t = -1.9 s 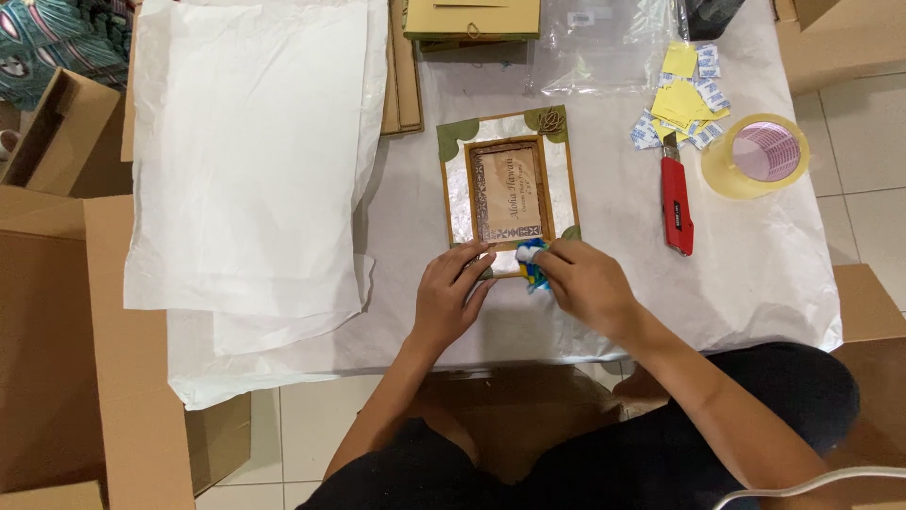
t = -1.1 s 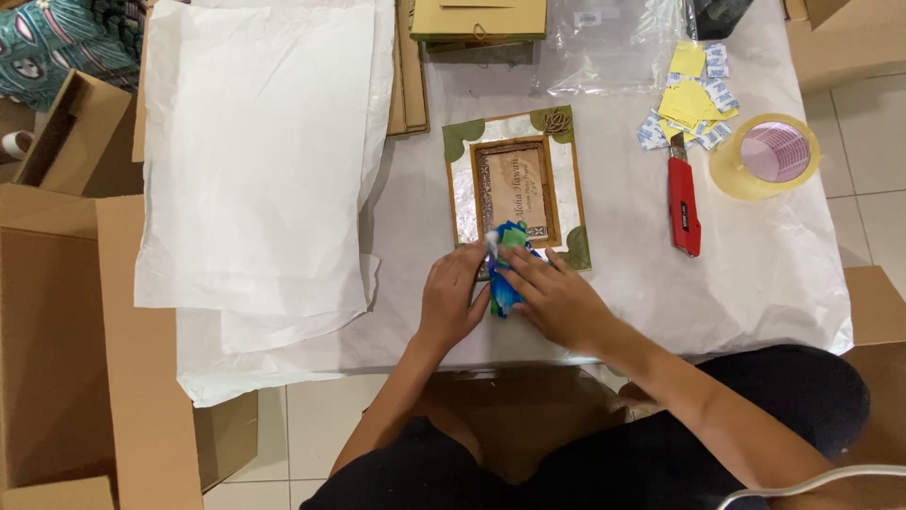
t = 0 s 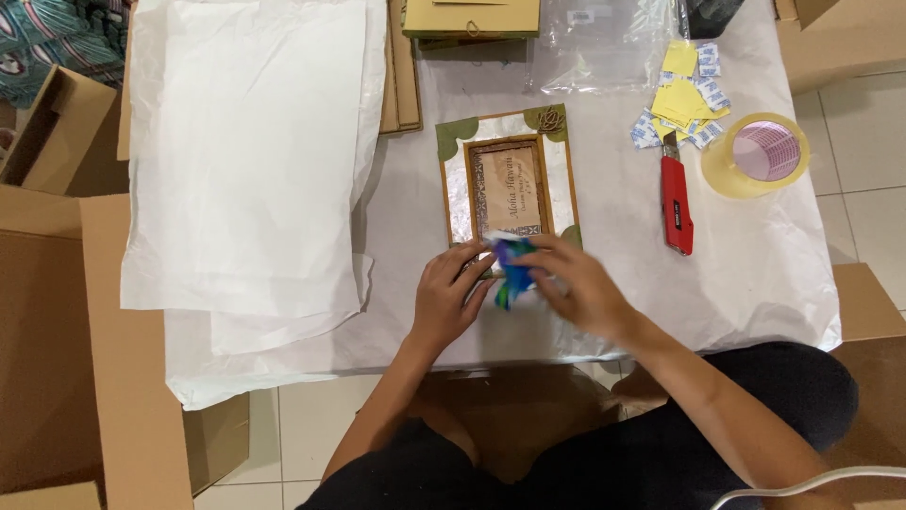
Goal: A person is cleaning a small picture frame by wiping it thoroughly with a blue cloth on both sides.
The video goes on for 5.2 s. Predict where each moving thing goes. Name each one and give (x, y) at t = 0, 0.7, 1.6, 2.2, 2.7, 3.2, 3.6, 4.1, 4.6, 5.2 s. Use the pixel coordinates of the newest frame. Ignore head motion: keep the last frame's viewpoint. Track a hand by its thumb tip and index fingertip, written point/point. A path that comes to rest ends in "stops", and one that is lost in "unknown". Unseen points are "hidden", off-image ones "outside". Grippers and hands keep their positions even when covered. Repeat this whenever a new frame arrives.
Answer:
small picture frame with green corners: (508, 190) (508, 190) (509, 190) (530, 210) (556, 228) stops
blue patterned cloth: (512, 268) (528, 261) (512, 269) (512, 302) (520, 276) (554, 235) (539, 231) (515, 249) (552, 216) (532, 232)
left hand: (491, 279)/(497, 257) (489, 279)/(495, 256) (490, 279)/(491, 263) (485, 279)/(497, 270) stops
right hand: (531, 275)/(514, 256) (544, 268)/(536, 262) (530, 275)/(521, 271) (529, 304)/(514, 301) (533, 280)/(528, 270) (575, 238)/(568, 229) (566, 242)/(553, 231) (514, 291)/(506, 245) (539, 252)/(549, 210) (515, 289)/(510, 235)

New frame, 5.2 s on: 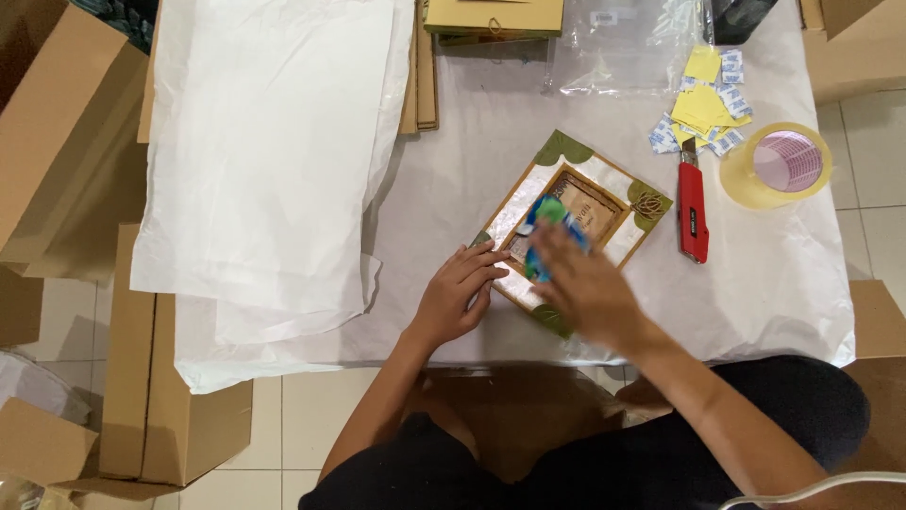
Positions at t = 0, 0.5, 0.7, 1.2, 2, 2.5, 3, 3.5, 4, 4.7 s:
blue patterned cloth: (546, 234) (573, 208) (584, 195) (546, 265) (584, 220) (541, 253) (586, 205) (528, 263) (575, 218) (527, 249)
right hand: (527, 290)/(524, 235) (539, 271)/(544, 220) (556, 254)/(560, 207) (553, 285)/(537, 270) (593, 216)/(587, 213) (547, 274)/(531, 260) (590, 216)/(578, 203) (539, 275)/(531, 267) (582, 229)/(572, 221) (512, 301)/(511, 252)

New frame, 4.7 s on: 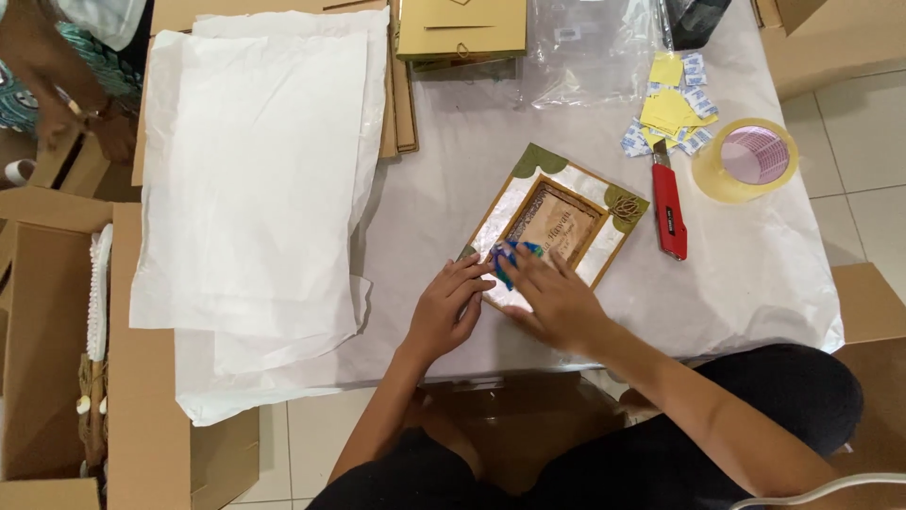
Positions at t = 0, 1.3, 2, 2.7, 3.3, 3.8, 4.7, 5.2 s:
blue patterned cloth: (511, 258) (529, 238) (526, 231) (522, 230) (501, 266) (499, 262) (532, 207) (508, 244)
right hand: (500, 310)/(496, 262) (506, 302)/(496, 257) (528, 259)/(526, 214) (523, 248)/(530, 208) (503, 313)/(488, 276) (507, 311)/(497, 268) (530, 249)/(530, 205) (510, 296)/(507, 246)

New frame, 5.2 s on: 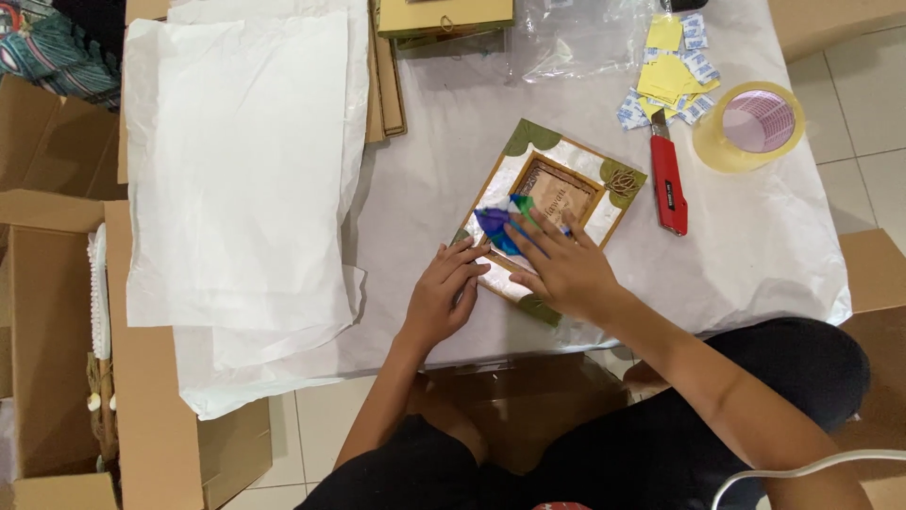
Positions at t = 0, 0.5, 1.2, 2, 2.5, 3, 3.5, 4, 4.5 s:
blue patterned cloth: (505, 227) (530, 179) (522, 201) (511, 242) (548, 188) (521, 232) (550, 220) (559, 192) (533, 217)
right hand: (509, 279)/(505, 229) (529, 225)/(536, 180) (511, 263)/(515, 217) (503, 312)/(499, 259) (531, 243)/(546, 198) (554, 261)/(533, 245) (567, 236)/(564, 231) (564, 220)/(556, 210) (536, 256)/(529, 251)

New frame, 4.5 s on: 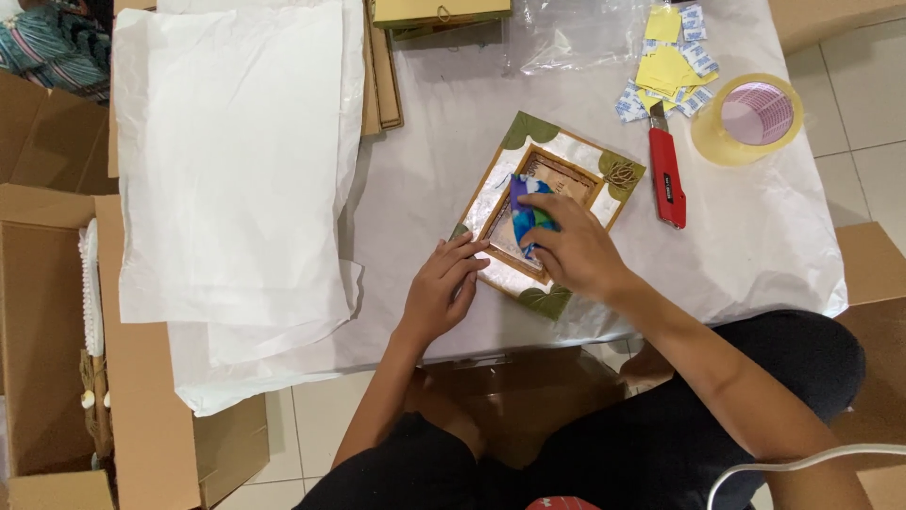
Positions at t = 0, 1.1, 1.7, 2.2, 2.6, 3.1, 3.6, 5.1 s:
blue patterned cloth: (529, 210) (522, 229) (565, 169) (506, 224) (535, 187) (504, 229) (515, 203) (545, 199)
right hand: (533, 249)/(526, 244) (535, 243)/(526, 238) (577, 189)/(566, 180) (525, 241)/(504, 230) (537, 199)/(538, 173) (508, 231)/(514, 231) (525, 228)/(508, 204) (550, 221)/(534, 208)

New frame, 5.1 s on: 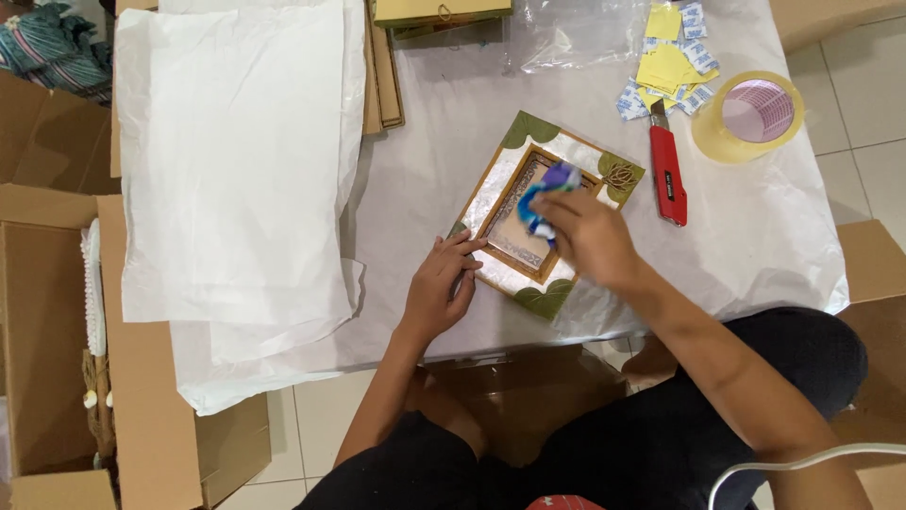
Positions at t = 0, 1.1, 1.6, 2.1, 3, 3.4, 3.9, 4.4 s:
small picture frame with green corners: (539, 214) (541, 215) (545, 217) (536, 230) (510, 229) (510, 222) (492, 206) (492, 203)
blue patterned cloth: (545, 198) (567, 189) (538, 248) (592, 231) (686, 158) (509, 253) (545, 205) (525, 216)
left hand: (472, 271)/(481, 271) (472, 269)/(481, 269) (474, 271)/(486, 261) (503, 311)/(503, 268) (413, 221)/(438, 242) (428, 238)/(456, 254) (413, 242)/(438, 259) (413, 240)/(437, 259)
right hand: (550, 220)/(534, 208) (547, 228)/(560, 197) (534, 277)/(528, 272) (573, 212)/(589, 214) (709, 137)/(711, 115) (493, 275)/(483, 229) (543, 220)/(545, 170) (518, 238)/(512, 195)

